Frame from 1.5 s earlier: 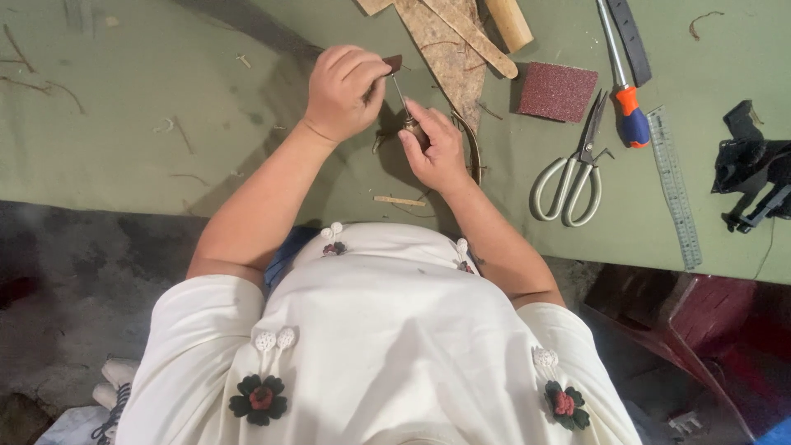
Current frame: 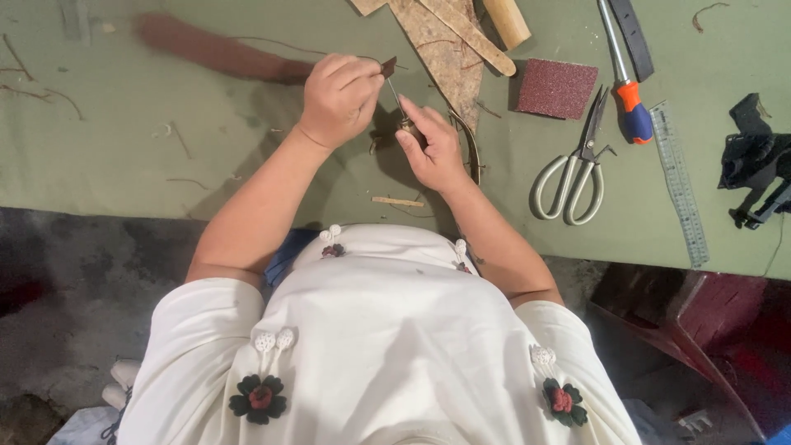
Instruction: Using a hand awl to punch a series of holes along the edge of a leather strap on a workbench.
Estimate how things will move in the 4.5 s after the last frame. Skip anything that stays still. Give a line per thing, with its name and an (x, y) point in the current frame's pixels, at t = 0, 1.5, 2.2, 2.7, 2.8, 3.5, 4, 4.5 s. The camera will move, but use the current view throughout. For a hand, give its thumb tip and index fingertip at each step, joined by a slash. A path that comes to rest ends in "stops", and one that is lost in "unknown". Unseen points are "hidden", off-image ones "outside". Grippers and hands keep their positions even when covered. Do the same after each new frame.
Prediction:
brown leather strap: (253, 62) (258, 59) (270, 67) (273, 69) (273, 66) (287, 70) stops
wooden-handled awl: (407, 122) (408, 128) (402, 118) (403, 113) stops
long brown thread: (282, 43) (268, 39) (252, 34) (271, 39) (271, 39) (306, 56) stops
left hand: (371, 73)/(375, 85) (371, 76)/(369, 88) (382, 78)/(385, 64) (387, 67)/(390, 63) (386, 67)/(389, 65) (393, 75)/(392, 74) (393, 76)/(391, 74) (392, 82)/(393, 77)

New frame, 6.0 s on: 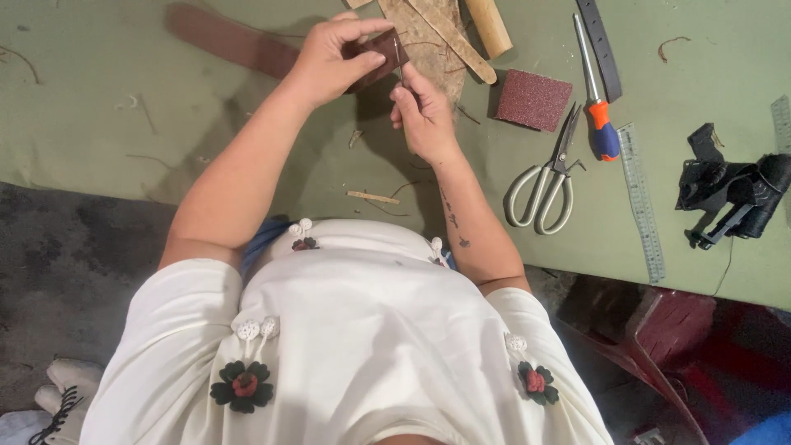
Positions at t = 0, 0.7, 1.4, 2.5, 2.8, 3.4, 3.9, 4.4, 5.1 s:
brown leather strap: (274, 58) (285, 63) (281, 63) (295, 64) (291, 71) stops
wooden-handled awl: (404, 84) (407, 91) (403, 95) (410, 99) (410, 104) (409, 108) (401, 97) stops
long brown thread: (274, 32) (284, 33) (277, 33) (271, 9) stops
left hand: (379, 57)/(390, 23) (393, 64)/(395, 63) (392, 59)/(390, 59) (382, 64)/(396, 31) (401, 82)/(405, 40) (403, 69)/(404, 70) (387, 51)/(388, 65) (393, 58)/(402, 51) (386, 49)/(387, 54)
right hand: (398, 89)/(399, 55) (407, 87)/(400, 83) (402, 99)/(395, 76) (409, 100)/(405, 83) (408, 100)/(401, 85) (408, 97)/(402, 81) (395, 93)/(393, 72) (401, 97)/(401, 70) (397, 104)/(390, 67)

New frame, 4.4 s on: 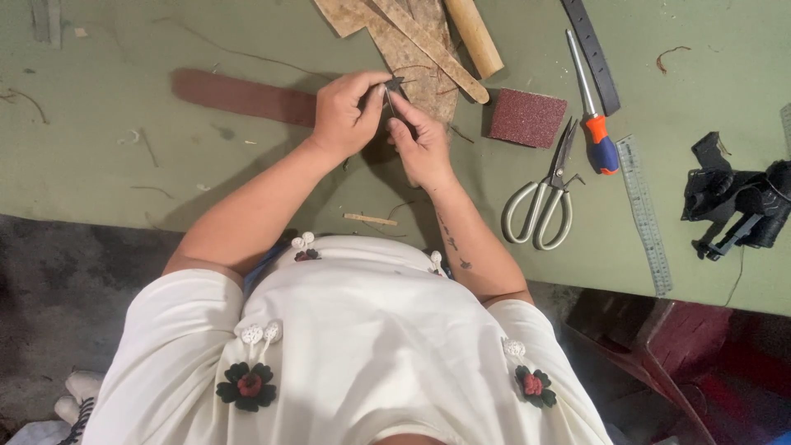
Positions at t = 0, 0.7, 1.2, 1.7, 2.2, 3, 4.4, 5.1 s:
brown leather strap: (282, 105) (281, 105) (278, 101) (278, 102) (281, 101) (286, 104) (470, 117) (417, 101)
wooden-handled awl: (394, 126) (392, 125) (401, 135) (403, 132) (407, 130) (509, 145) (524, 137) (427, 118)
long brown thread: (247, 56) (247, 56) (243, 56) (244, 54) (245, 57) (451, 104) (435, 157) hidden
left hand: (381, 87)/(389, 80) (373, 79)/(375, 84) (372, 72)/(373, 82) (375, 73)/(375, 83) (385, 88)/(384, 93) (399, 103)/(396, 100) (393, 68)/(389, 69) (360, 60)/(365, 48)
right hand: (393, 122)/(391, 95) (389, 128)/(380, 93) (391, 124)/(387, 97) (396, 121)/(388, 107) (401, 118)/(392, 108) (518, 112)/(513, 100) (492, 119)/(493, 122) (411, 126)/(435, 90)

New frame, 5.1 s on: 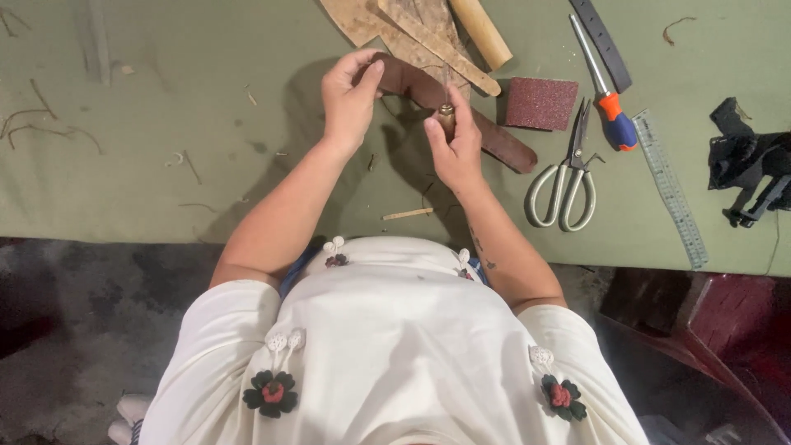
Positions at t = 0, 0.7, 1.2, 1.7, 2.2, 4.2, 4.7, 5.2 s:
brown leather strap: (435, 96) (453, 109) (452, 111) (455, 111) (465, 112) (465, 120) stops
wooden-handled awl: (446, 111) (400, 114) (399, 115) (399, 117) (404, 118) (411, 113) (404, 117) (399, 119)
long brown thread: hidden hidden hidden hidden hidden (342, 86) (275, 89) (258, 94)
left hand: (379, 65)/(383, 53) (374, 66)/(381, 54) (374, 69)/(382, 58) (377, 67)/(383, 68) (383, 70)/(389, 71) (316, 86)/(316, 85) (261, 65)/(231, 47) (365, 89)/(367, 97)
right hand: (432, 121)/(451, 84) (400, 123)/(397, 92) (399, 124)/(397, 93) (400, 125)/(397, 94) (405, 126)/(400, 95) (408, 120)/(404, 100) (399, 126)/(395, 104) (399, 124)/(391, 106)

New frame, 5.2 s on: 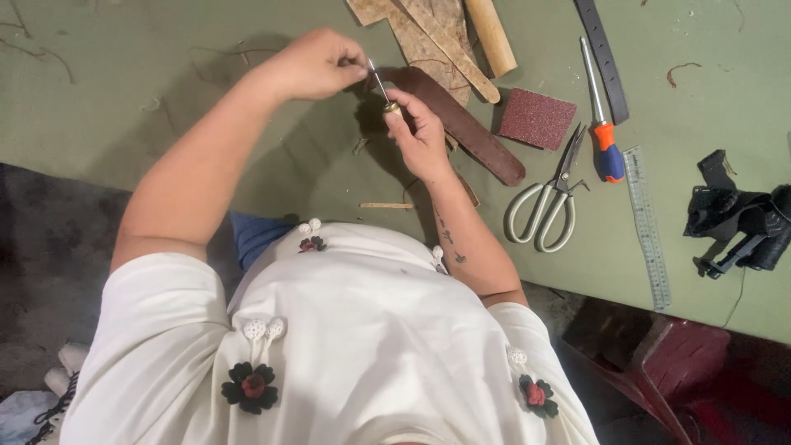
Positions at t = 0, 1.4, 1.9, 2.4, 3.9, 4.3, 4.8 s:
wooden-handled awl: (392, 109) (397, 111) (392, 118) (402, 116) (403, 125) stops
left hand: (363, 71)/(363, 79) (379, 82)/(378, 91) (370, 42)/(370, 52) (363, 67)/(364, 54) (395, 82)/(392, 77) stops
right hand: (390, 113)/(386, 94) (391, 115)/(392, 103) stops

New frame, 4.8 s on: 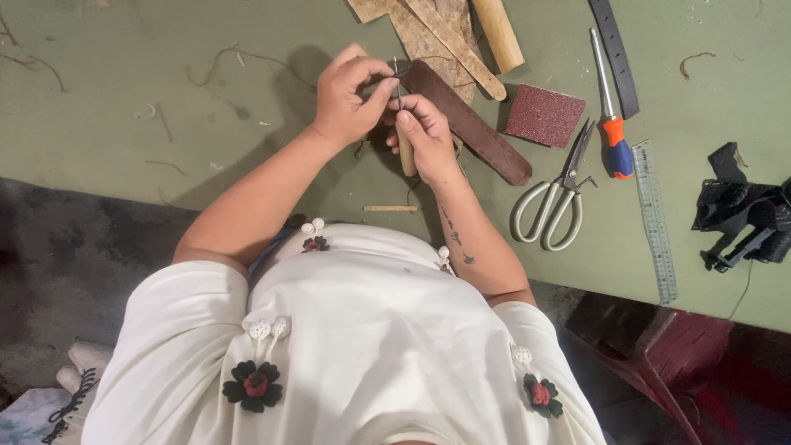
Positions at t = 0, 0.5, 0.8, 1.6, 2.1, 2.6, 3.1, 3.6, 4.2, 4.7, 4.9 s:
left hand: (393, 78)/(390, 77) (384, 68)/(384, 78) (377, 64)/(377, 73) (385, 69)/(391, 73) (378, 65)/(382, 73) (377, 57)/(381, 63) (376, 61)/(383, 65) (378, 60)/(379, 69) (378, 61)/(383, 69) (379, 64)/(381, 74) (380, 64)/(380, 75)
right hand: (401, 114)/(392, 107) (392, 112)/(389, 98) (389, 121)/(393, 82) (394, 120)/(398, 78) (391, 125)/(392, 75) (392, 124)/(396, 83) (390, 120)/(390, 95) (391, 122)/(397, 93) stops

